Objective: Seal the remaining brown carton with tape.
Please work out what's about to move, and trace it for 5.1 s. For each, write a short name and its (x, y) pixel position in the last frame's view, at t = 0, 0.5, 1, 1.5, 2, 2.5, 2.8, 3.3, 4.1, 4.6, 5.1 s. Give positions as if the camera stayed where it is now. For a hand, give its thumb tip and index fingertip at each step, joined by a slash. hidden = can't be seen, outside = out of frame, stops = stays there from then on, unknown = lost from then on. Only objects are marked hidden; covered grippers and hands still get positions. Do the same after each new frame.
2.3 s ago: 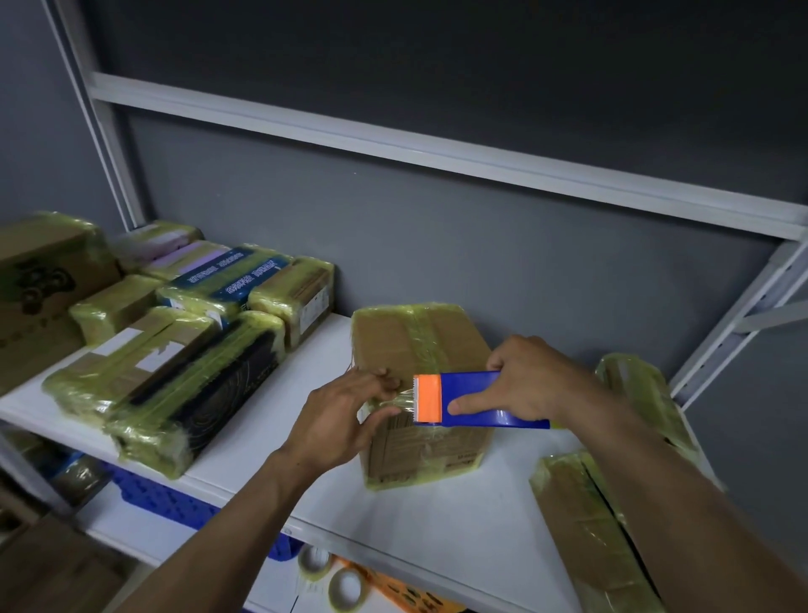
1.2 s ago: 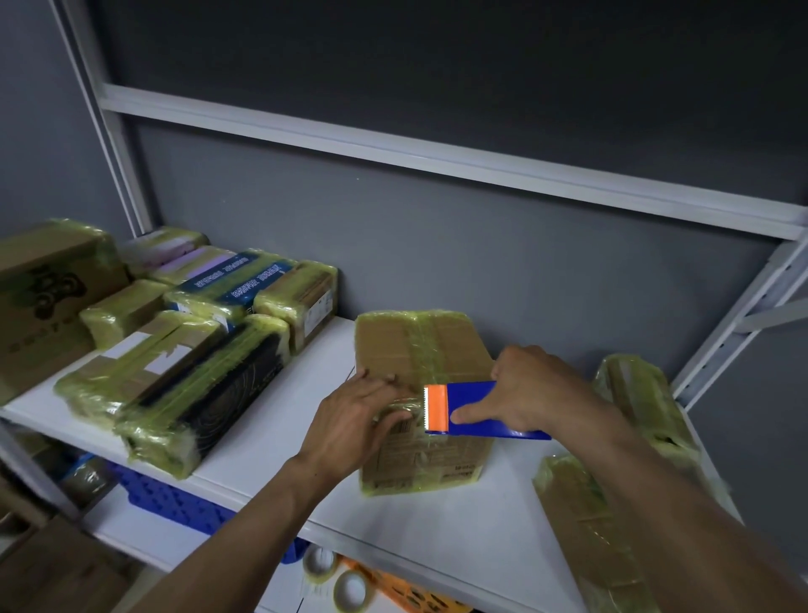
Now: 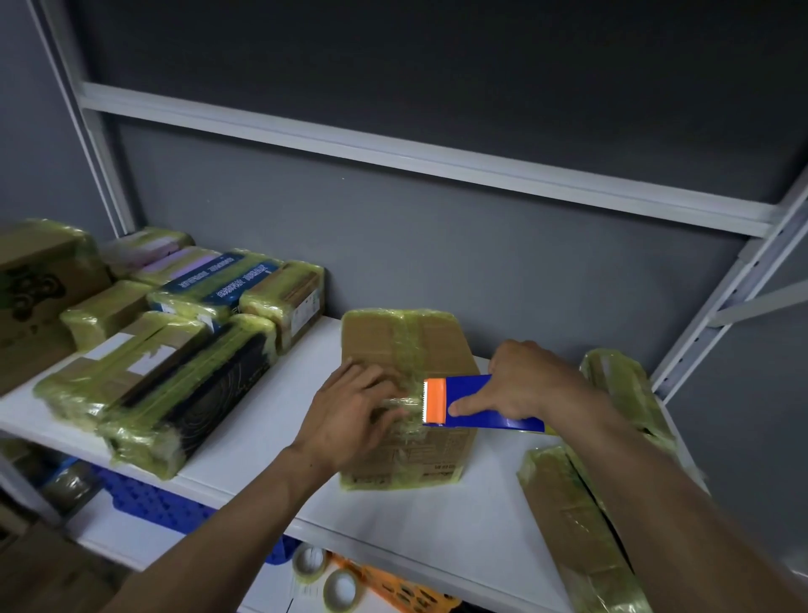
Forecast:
blue and orange tape dispenser: (484, 403) (495, 404) (498, 403) (495, 404) (485, 406) (489, 404) (489, 405) (486, 402) (496, 413) (502, 423) (457, 419)
cube-shaped brown carton: (407, 394) (399, 391) (396, 391) (393, 389) (383, 388) (372, 384) (374, 383) (352, 375) (353, 372) stops
left hand: (409, 410)/(403, 395) (391, 394)/(395, 388) (377, 420)/(413, 385) (412, 407)/(421, 389) (399, 398)/(403, 392) (377, 408)/(406, 383) (414, 405)/(413, 395) (371, 391)/(385, 378) (388, 397)/(390, 380) (394, 402)/(392, 381) (403, 402)/(385, 389)
right hand: (446, 411)/(496, 392) (459, 411)/(513, 400) (461, 411)/(516, 398) (458, 409)/(510, 397) (449, 411)/(503, 404) (454, 407)/(508, 401) (454, 407)/(509, 402) (457, 407)/(510, 403) (467, 416)/(525, 412) (472, 422)/(525, 425) (428, 419)/(473, 414)

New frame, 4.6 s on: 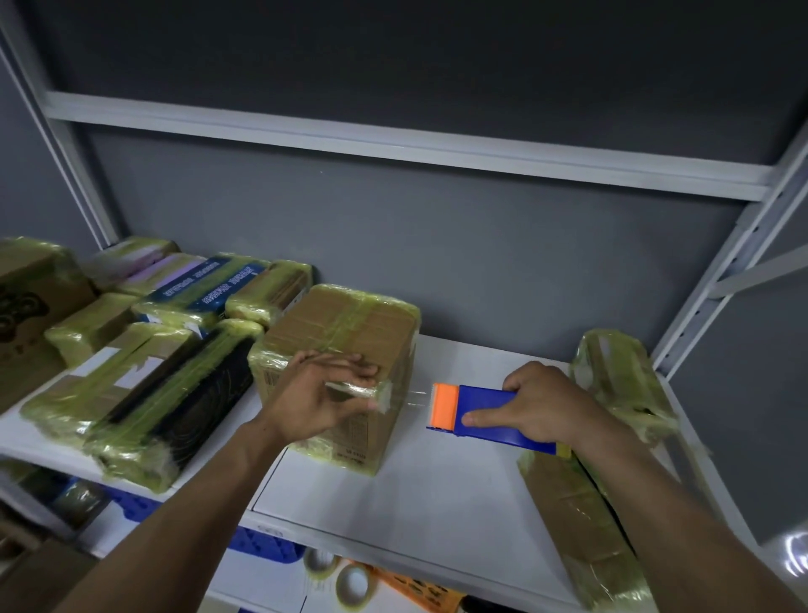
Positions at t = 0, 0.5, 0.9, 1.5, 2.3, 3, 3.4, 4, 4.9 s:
blue and orange tape dispenser: (492, 416) (449, 414) (434, 412) (455, 403) (472, 394) (495, 411) (477, 429) (456, 446) (440, 405)
cube-shaped brown carton: (337, 373) (338, 372) (337, 371) (336, 369) (357, 358) (383, 367) (437, 387) stops
left hand: (379, 402)/(377, 380) (391, 400)/(370, 389) (389, 399)/(375, 393) (386, 406)/(376, 383) (375, 385)/(376, 368) (418, 390)/(390, 363) (376, 392)/(380, 362) (390, 416)/(403, 425) (333, 377)/(332, 388)
right hand: (461, 418)/(516, 416) (418, 415)/(466, 407) (408, 410)/(455, 402) (436, 392)/(479, 394) (466, 376)/(487, 402) (491, 398)/(504, 422) (466, 411)/(484, 440) (448, 440)/(460, 447) (400, 404)/(461, 403)

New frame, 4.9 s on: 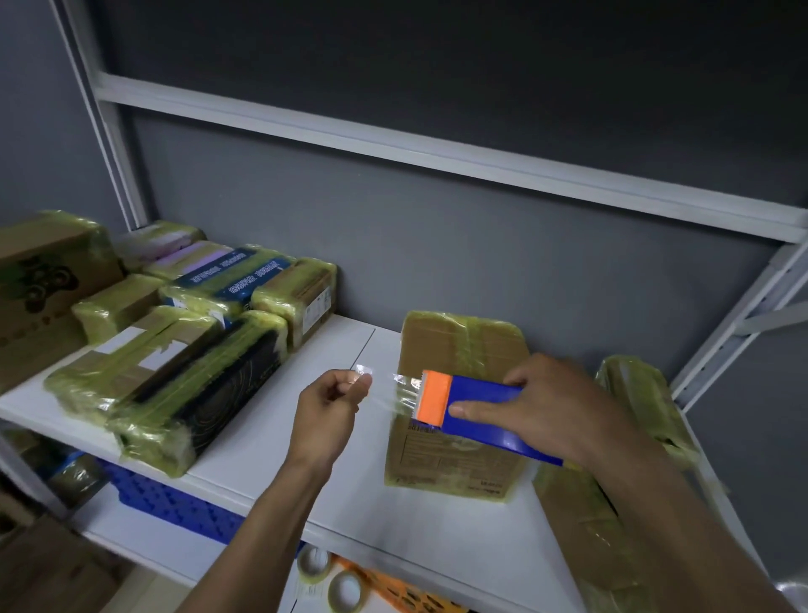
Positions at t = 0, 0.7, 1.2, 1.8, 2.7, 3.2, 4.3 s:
blue and orange tape dispenser: (485, 413) (463, 394) (466, 395) (484, 392) (516, 396) (555, 397) (554, 401)
cube-shaped brown carton: (460, 403) (460, 403) (460, 403) (465, 390) (470, 389) (467, 385) (465, 383)
left hand: (367, 376)/(364, 388) (385, 390)/(386, 395) (392, 403)/(414, 410) (424, 403)/(426, 371) (429, 399)/(434, 375) (423, 383)/(425, 369) (459, 382)/(469, 366)
right hand: (450, 409)/(502, 414) (417, 400)/(478, 371) (421, 400)/(482, 375) (451, 387)/(511, 383) (479, 400)/(536, 382) (520, 398)/(574, 393) (526, 398)/(577, 402)

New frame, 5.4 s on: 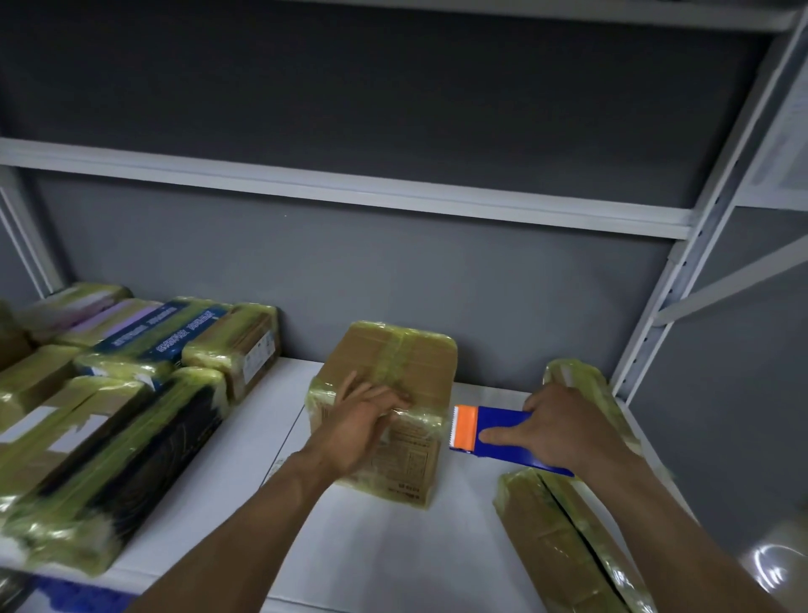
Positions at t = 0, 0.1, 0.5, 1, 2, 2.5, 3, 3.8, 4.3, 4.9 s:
blue and orange tape dispenser: (508, 437) (508, 439) (500, 443) (506, 468) (454, 445) (452, 441) (471, 442) (429, 430) (452, 424) (603, 506)
cube-shaped brown carton: (385, 407) (384, 408) (383, 410) (362, 397) (363, 401) (359, 399) (350, 388) (309, 369) (302, 346) (303, 350)
long low brown carton: (572, 546) (572, 546) (572, 546) (572, 546) (572, 546) (572, 546) (572, 546) (572, 546) (572, 546) (584, 564)
left hand: (393, 411)/(411, 401) (384, 422)/(430, 392) (425, 428)/(428, 410) (410, 431)/(386, 420) (419, 419)/(396, 406) (414, 416)/(396, 400) (401, 402)/(392, 373) (335, 382)/(340, 357) (332, 380)/(344, 332) (540, 527)/(556, 488)
right hand: (478, 436)/(526, 431) (478, 436)/(526, 434) (470, 436)/(519, 441) (477, 462)/(524, 467) (430, 429)/(476, 440) (430, 427)/(471, 429) (463, 422)/(499, 454) (425, 409)/(429, 433) (445, 404)/(455, 438) (608, 477)/(608, 534)

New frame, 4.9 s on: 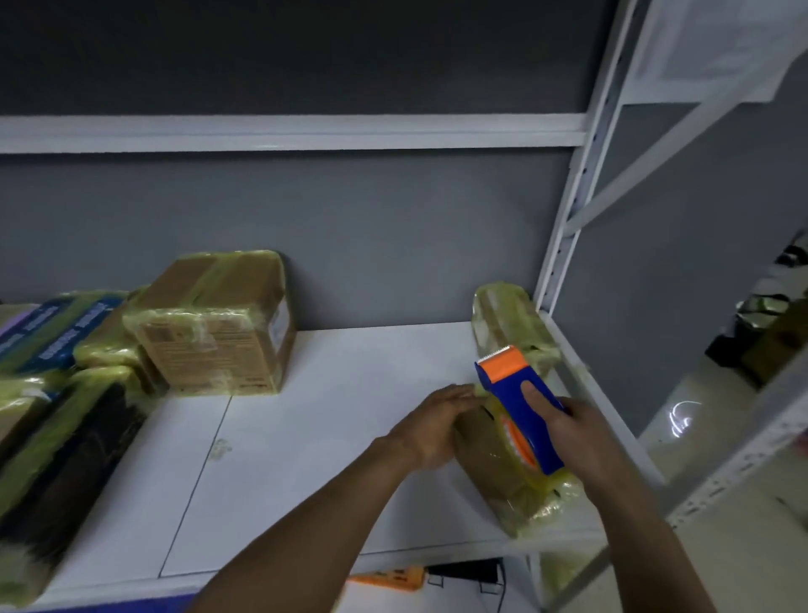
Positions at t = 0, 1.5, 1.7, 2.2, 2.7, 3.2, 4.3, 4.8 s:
blue and orange tape dispenser: (521, 409) (458, 418) (454, 426) (444, 427) (445, 426) (457, 428) (450, 411) (439, 402)
long low brown carton: (511, 461) (456, 468) (453, 472) (450, 468) (448, 467) (441, 466) stops
left hand: (472, 440)/(484, 403) (432, 508)/(408, 463) (422, 514)/(397, 472) (411, 489)/(381, 454) (397, 483)/(399, 460) (394, 437)/(412, 435) (395, 440)/(413, 426) (353, 437)/(364, 436)
right hand: (521, 383)/(529, 431) (437, 394)/(476, 411) (425, 404)/(468, 419) (422, 412)/(445, 413) (429, 416)/(447, 417) (451, 424)/(470, 426) (440, 403)/(450, 405) (433, 395)/(440, 395)

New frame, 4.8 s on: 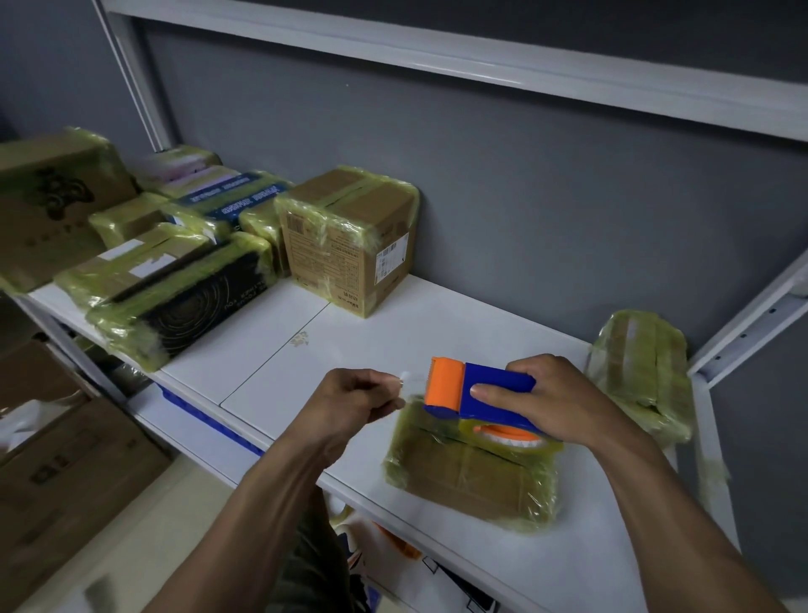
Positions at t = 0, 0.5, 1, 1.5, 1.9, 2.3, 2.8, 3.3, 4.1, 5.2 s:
blue and orange tape dispenser: (490, 401) (495, 405) (508, 423) (498, 440) (490, 440) (466, 432) (436, 426) (436, 425) (441, 430) (463, 441)
long low brown carton: (471, 465) (471, 465) (471, 465) (471, 465) (471, 465) (447, 459) (426, 454) (422, 455) (413, 444) (411, 441)
left hand: (391, 386)/(400, 391) (389, 379)/(390, 396) (361, 391)/(360, 399) (380, 420)/(375, 425) (402, 409)/(406, 434) (387, 416)/(388, 407) (347, 425)/(366, 394) (386, 471)/(382, 398) (393, 473)/(382, 389) (415, 484)/(399, 399)
right hand: (482, 388)/(499, 396) (472, 397)/(508, 402) (473, 411)/(516, 416) (455, 418)/(513, 420) (457, 390)/(498, 403) (463, 407)/(481, 401) (446, 407)/(432, 405) (449, 403)/(442, 413) (447, 401)/(459, 431) (466, 412)/(483, 442)

